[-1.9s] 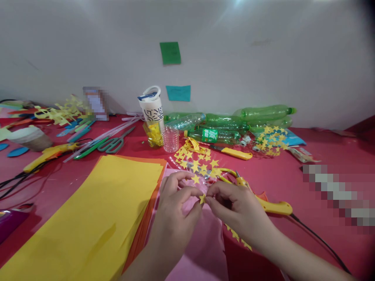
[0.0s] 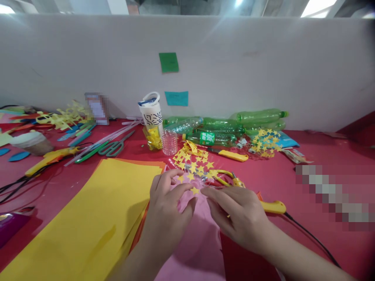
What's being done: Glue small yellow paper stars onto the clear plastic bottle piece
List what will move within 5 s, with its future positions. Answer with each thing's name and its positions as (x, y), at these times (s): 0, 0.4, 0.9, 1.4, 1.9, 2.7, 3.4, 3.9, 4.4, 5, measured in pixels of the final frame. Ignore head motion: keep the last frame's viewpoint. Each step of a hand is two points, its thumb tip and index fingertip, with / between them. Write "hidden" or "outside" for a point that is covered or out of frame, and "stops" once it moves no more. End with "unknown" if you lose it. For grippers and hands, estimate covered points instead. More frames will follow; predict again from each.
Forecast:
clear fringed plastic bottle piece with stars: (185, 184) (185, 185) (187, 195) (183, 217) (184, 209) (183, 207) (186, 217) stops
small yellow paper star: (195, 190) (189, 189) (189, 191) (190, 191) (189, 191) stops
small yellow paper star: hidden hidden hidden hidden hidden hidden hidden hidden (239, 243) (245, 261)
left hand: (189, 194)/(194, 188) (186, 197)/(193, 182) (180, 185)/(181, 188) (170, 185)/(166, 208) (183, 189)/(186, 192) (190, 193)/(189, 184) (211, 239)/(227, 240) (219, 252)/(240, 255) (235, 263)/(239, 253) (236, 265)/outside
right hand: (212, 202)/(201, 192) (226, 193)/(214, 184) (242, 188)/(230, 183) (236, 208)/(221, 200) (208, 200)/(196, 191) (206, 200)/(201, 196) (228, 229)/(228, 229) (236, 230)/(234, 232) (253, 246)/(254, 254) (254, 263)/(256, 276)

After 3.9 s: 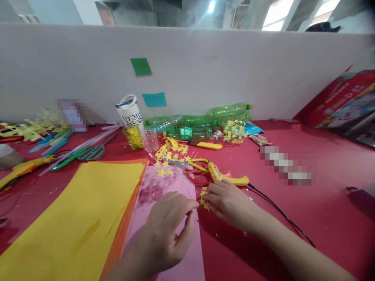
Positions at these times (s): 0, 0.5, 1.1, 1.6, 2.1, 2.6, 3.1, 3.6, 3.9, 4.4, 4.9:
yellow hot glue gun: (224, 177) (224, 177) (224, 177) (219, 179) (230, 189) (228, 196) (229, 203) (229, 203) (229, 202) (228, 203) (226, 171)
small yellow paper star: hidden (206, 207) (207, 217) (192, 198) (201, 205) (202, 203) (178, 184) (177, 184) (177, 184) (177, 184) (182, 186)
left hand: (187, 215)/(200, 210) (200, 221)/(203, 213) (201, 222)/(203, 231) (187, 202)/(189, 213) (201, 208)/(201, 221) (200, 208)/(200, 218) (177, 187)/(180, 196) (176, 186)/(179, 196) (176, 186)/(178, 196) (174, 188)/(177, 198) (176, 192)/(179, 199)
right hand: (208, 203)/(208, 205) (216, 208)/(215, 212) (214, 218)/(213, 223) (235, 186)/(224, 179) (216, 196)/(215, 190) (213, 200)/(212, 199) (217, 213)/(216, 195) (217, 212)/(223, 189) (217, 212)/(221, 190) (217, 210)/(219, 191) (236, 181)/(226, 175)

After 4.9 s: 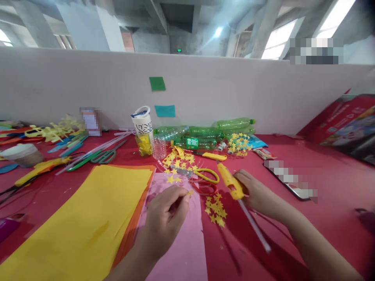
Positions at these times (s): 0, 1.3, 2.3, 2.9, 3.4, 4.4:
clear fringed plastic bottle piece with stars: (164, 184) (168, 175) (174, 176) (175, 174) stops
small yellow paper star: (190, 193) hidden (191, 186) (188, 183) (185, 180) (187, 178)
left hand: (185, 198)/(187, 206) (180, 181)/(182, 176) (183, 187)/(190, 187) (183, 184)/(187, 186) (181, 183)/(186, 185) (180, 181)/(184, 180)
right hand: (241, 193)/(231, 187) (200, 172)/(199, 176) (197, 186)/(196, 188) (197, 187)/(188, 184) (196, 190)/(186, 183) (199, 184)/(188, 174)

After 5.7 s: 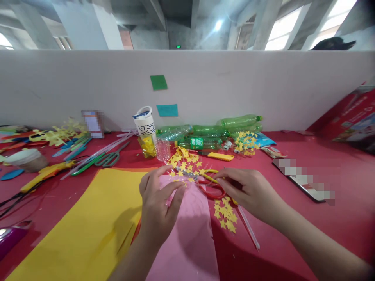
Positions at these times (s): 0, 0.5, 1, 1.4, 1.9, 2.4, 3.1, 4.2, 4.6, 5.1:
yellow hot glue gun: (234, 200) (234, 200) (234, 200) (234, 200) (234, 200) (234, 200) (235, 189) (243, 212) stops
clear fringed plastic bottle piece with stars: (175, 182) (176, 199) stops
small yellow paper star: hidden hidden hidden hidden (226, 220) (222, 223) (214, 212) (196, 195) stops
left hand: (180, 186)/(185, 184) (185, 194)/(185, 192) (207, 230)/(218, 228) (208, 228)/(219, 229) (224, 221)/(224, 245) (221, 222)/(219, 234) (213, 215)/(211, 229) (196, 199)/(197, 206) stops
right hand: (220, 180)/(215, 183) (232, 206)/(227, 210) (223, 217)/(227, 222) (222, 218)/(227, 226) (237, 234)/(229, 226) (234, 227)/(227, 220) (249, 196)/(237, 185) (239, 224)/(234, 200) stops

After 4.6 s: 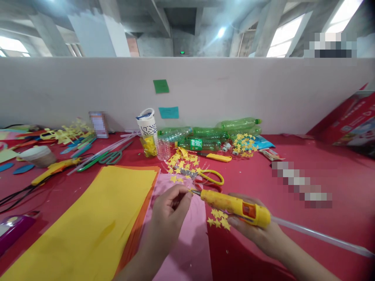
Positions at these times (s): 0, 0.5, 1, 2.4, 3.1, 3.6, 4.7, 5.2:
yellow hot glue gun: (236, 208) (236, 208) (235, 207) (237, 183) stops
clear fringed plastic bottle piece with stars: (169, 185) (169, 185) (169, 185) (169, 185) (170, 180) (178, 179) stops
small yellow paper star: (190, 190) (191, 191) (191, 191) (197, 206) (200, 182) (200, 188) stops
left hand: (191, 193)/(192, 201) (189, 193)/(191, 202) (190, 192)/(192, 201) (193, 209)/(192, 212) (187, 200)/(193, 189) (190, 192)/(194, 183) (192, 191)/(198, 189) (192, 191)/(199, 190)
right hand: (229, 218)/(229, 199) (230, 220)/(229, 199) (229, 219)/(228, 201) (203, 203)/(195, 202) (207, 182)/(207, 185) (206, 189)/(205, 191) (207, 188)/(205, 190) (206, 186)/(204, 185)

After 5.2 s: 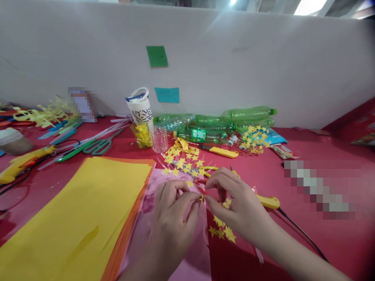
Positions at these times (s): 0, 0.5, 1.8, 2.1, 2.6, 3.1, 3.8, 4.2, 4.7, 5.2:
clear fringed plastic bottle piece with stars: (179, 187) (178, 185) (174, 186) (167, 193) (167, 192) (175, 187) (177, 185) (178, 184) (177, 184) (176, 187)
small yellow paper star: (203, 198) (198, 194) (191, 187) (190, 185) (189, 186) (189, 186) (192, 191) (194, 192) (192, 190) (188, 191)
left hand: (193, 199)/(201, 199) (191, 196)/(197, 198) (182, 196)/(185, 198) (153, 181)/(153, 201) (152, 174)/(152, 175) (187, 198)/(189, 195) (188, 194)/(193, 194) (191, 197)/(195, 198) (189, 195)/(194, 198) (186, 201)/(187, 203)
right hand: (211, 194)/(209, 194) (209, 204)/(198, 202) (222, 191)/(211, 185) (225, 180)/(238, 200) (217, 193)/(204, 187) (207, 196)/(198, 188) (206, 201)/(196, 193) (205, 204)/(196, 195) (208, 208)/(195, 197) (226, 177)/(218, 170)

